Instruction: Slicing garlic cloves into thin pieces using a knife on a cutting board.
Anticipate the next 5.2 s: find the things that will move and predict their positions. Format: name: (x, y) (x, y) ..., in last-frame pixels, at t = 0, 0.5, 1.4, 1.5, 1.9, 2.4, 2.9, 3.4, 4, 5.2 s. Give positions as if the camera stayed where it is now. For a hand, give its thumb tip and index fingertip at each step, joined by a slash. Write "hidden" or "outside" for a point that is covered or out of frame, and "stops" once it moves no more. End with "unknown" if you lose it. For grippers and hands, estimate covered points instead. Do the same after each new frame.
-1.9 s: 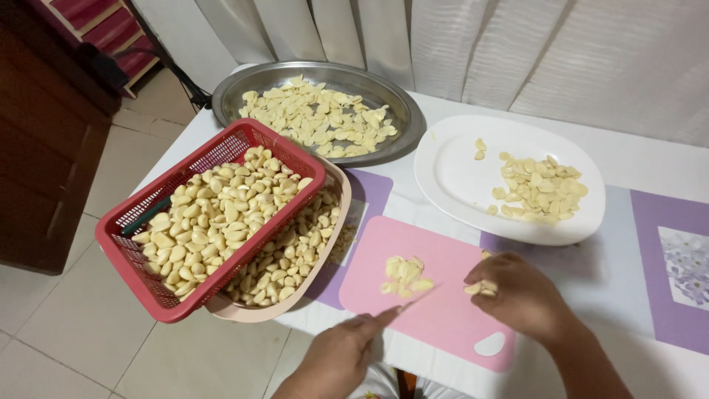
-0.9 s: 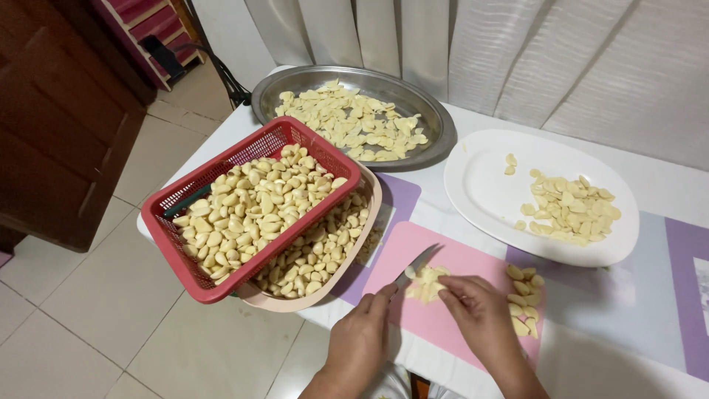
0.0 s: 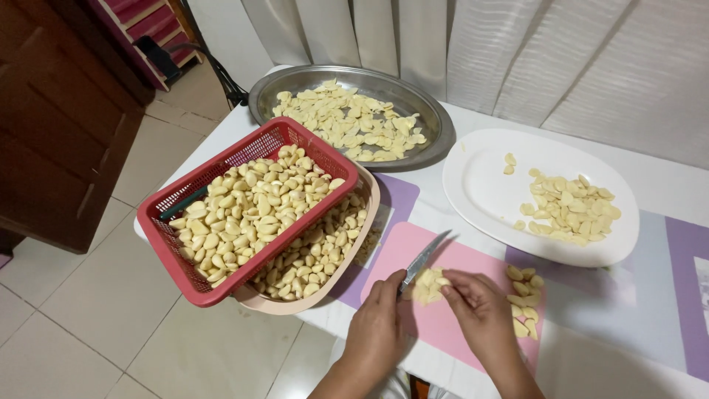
small kitchen knife: (410, 274) (429, 284) (419, 281) (419, 280) (401, 269) (386, 259) (435, 319) (441, 320) (445, 319) (446, 316)
peeled garlic clove: (444, 283) (436, 280) (427, 278) (427, 280) (435, 285) (452, 302) (457, 303) stops
left hand: (400, 307)/(398, 271) (424, 304)/(428, 273) (413, 294)/(426, 276) (413, 293)/(425, 276) (398, 283)/(400, 259) (379, 278)/(378, 250) (414, 348)/(420, 326) (423, 351)/(429, 328) (425, 362)/(432, 327) (422, 358)/(435, 322)
right hand: (445, 293)/(444, 278) (441, 288)/(433, 275) (430, 289)/(428, 275) (427, 290)/(427, 279) (443, 292)/(443, 265) (467, 307)/(463, 299) (462, 316)/(466, 307) (462, 311)/(464, 301) stops

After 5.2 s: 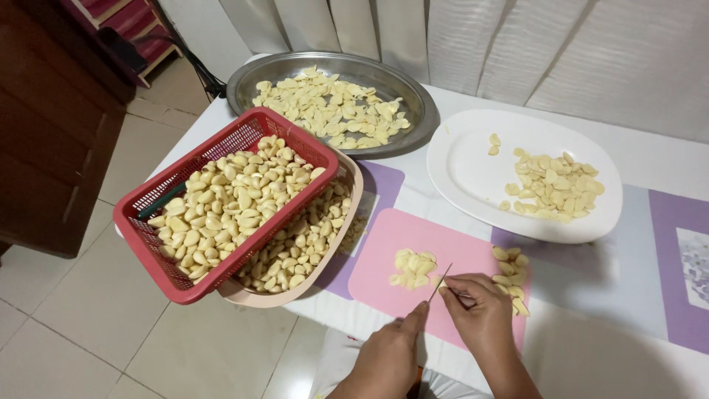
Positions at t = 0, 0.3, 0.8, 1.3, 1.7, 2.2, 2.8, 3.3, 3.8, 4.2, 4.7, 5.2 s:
left hand: (408, 342)/(419, 306) (405, 346)/(415, 311) (409, 343)/(417, 310) (422, 325)/(425, 296) (403, 339)/(413, 311) (404, 345)/(414, 309) (421, 322)/(425, 296) (405, 338)/(414, 312) (404, 340)/(414, 309) (409, 333)/(419, 306) (417, 326)/(425, 300) (410, 340)/(420, 303)

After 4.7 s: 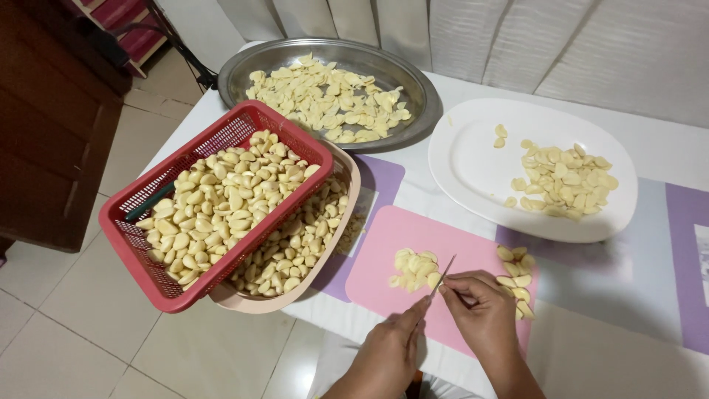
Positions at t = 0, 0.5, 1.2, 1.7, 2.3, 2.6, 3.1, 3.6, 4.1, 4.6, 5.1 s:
small kitchen knife: (434, 292) (432, 297) (426, 307) (431, 300) (428, 303) (423, 303) (426, 304) (435, 292) (424, 307) (425, 306) (430, 300)
left hand: (418, 330)/(425, 303) (410, 343)/(420, 304) (405, 355)/(413, 318) (409, 345)/(418, 308) (405, 345)/(417, 309) (398, 344)/(410, 313) (405, 347)/(412, 314) (423, 327)/(425, 301) (402, 351)/(412, 314) (402, 355)/(412, 317) (413, 340)/(419, 311)

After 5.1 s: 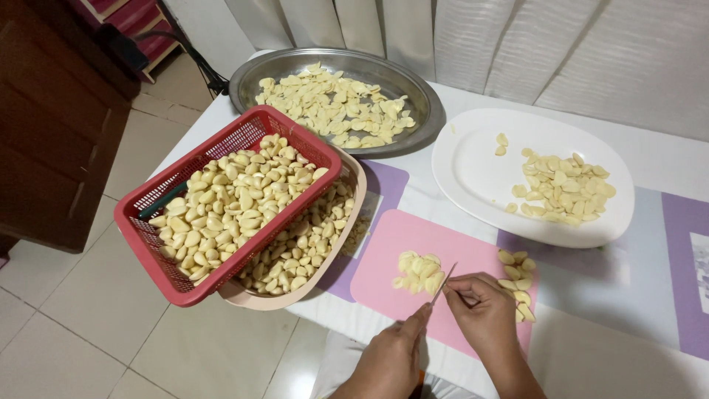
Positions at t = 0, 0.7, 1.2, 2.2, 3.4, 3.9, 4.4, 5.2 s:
small kitchen knife: (433, 300) (426, 297) (410, 322) (405, 293) (372, 256) (348, 263) (422, 298) (426, 299)
peeled garlic clove: hidden hidden hidden (450, 252) (391, 237) (447, 257) (442, 282) (443, 283)
left hand: (416, 339)/(422, 311) (407, 334)/(413, 302) (389, 334)/(411, 318) (389, 329)/(398, 294) (358, 299)/(361, 261) (338, 298)/(342, 267) (403, 337)/(409, 308) (403, 339)/(415, 309)
right hand: (448, 293)/(449, 289) (439, 297)/(440, 288) (457, 298)/(455, 277) (450, 260)/(451, 247) (394, 246)/(391, 238) (446, 270)/(447, 248) (441, 295)/(444, 280) (443, 292)/(445, 282)

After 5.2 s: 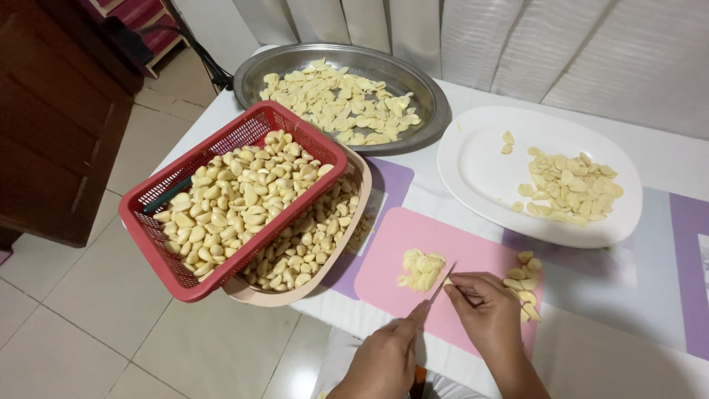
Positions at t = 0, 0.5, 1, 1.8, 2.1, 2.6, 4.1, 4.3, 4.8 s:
small kitchen knife: (432, 298) (434, 297) (432, 300) (434, 299) (441, 289) (432, 294) (435, 301) (433, 303) (445, 286)
left hand: (409, 339)/(420, 309) (412, 340)/(423, 305) (407, 355)/(420, 307) (410, 346)/(422, 305) (427, 327)/(430, 296) (411, 337)/(417, 304) (405, 349)/(421, 309) (407, 350)/(419, 310) (425, 331)/(431, 290)

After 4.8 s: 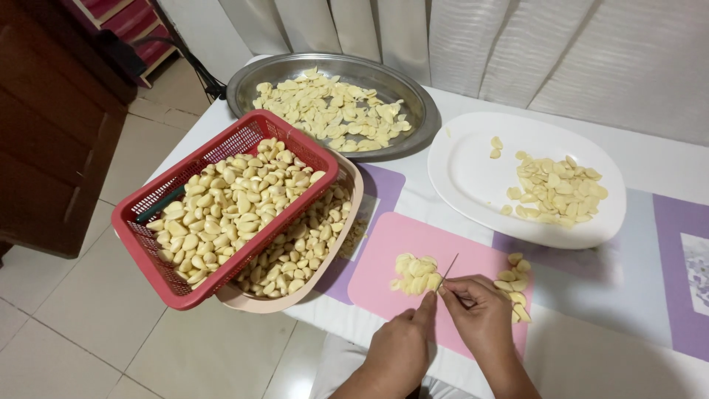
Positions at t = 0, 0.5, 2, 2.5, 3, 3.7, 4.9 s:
small kitchen knife: (438, 289) (428, 302) (426, 307) (436, 290) (428, 304) (437, 291) (436, 290)
left hand: (419, 334)/(424, 294) (407, 344)/(415, 308) (398, 358)/(411, 310) (420, 330)/(425, 293) (401, 352)/(414, 309) (418, 335)/(424, 295) (425, 326)/(426, 297)

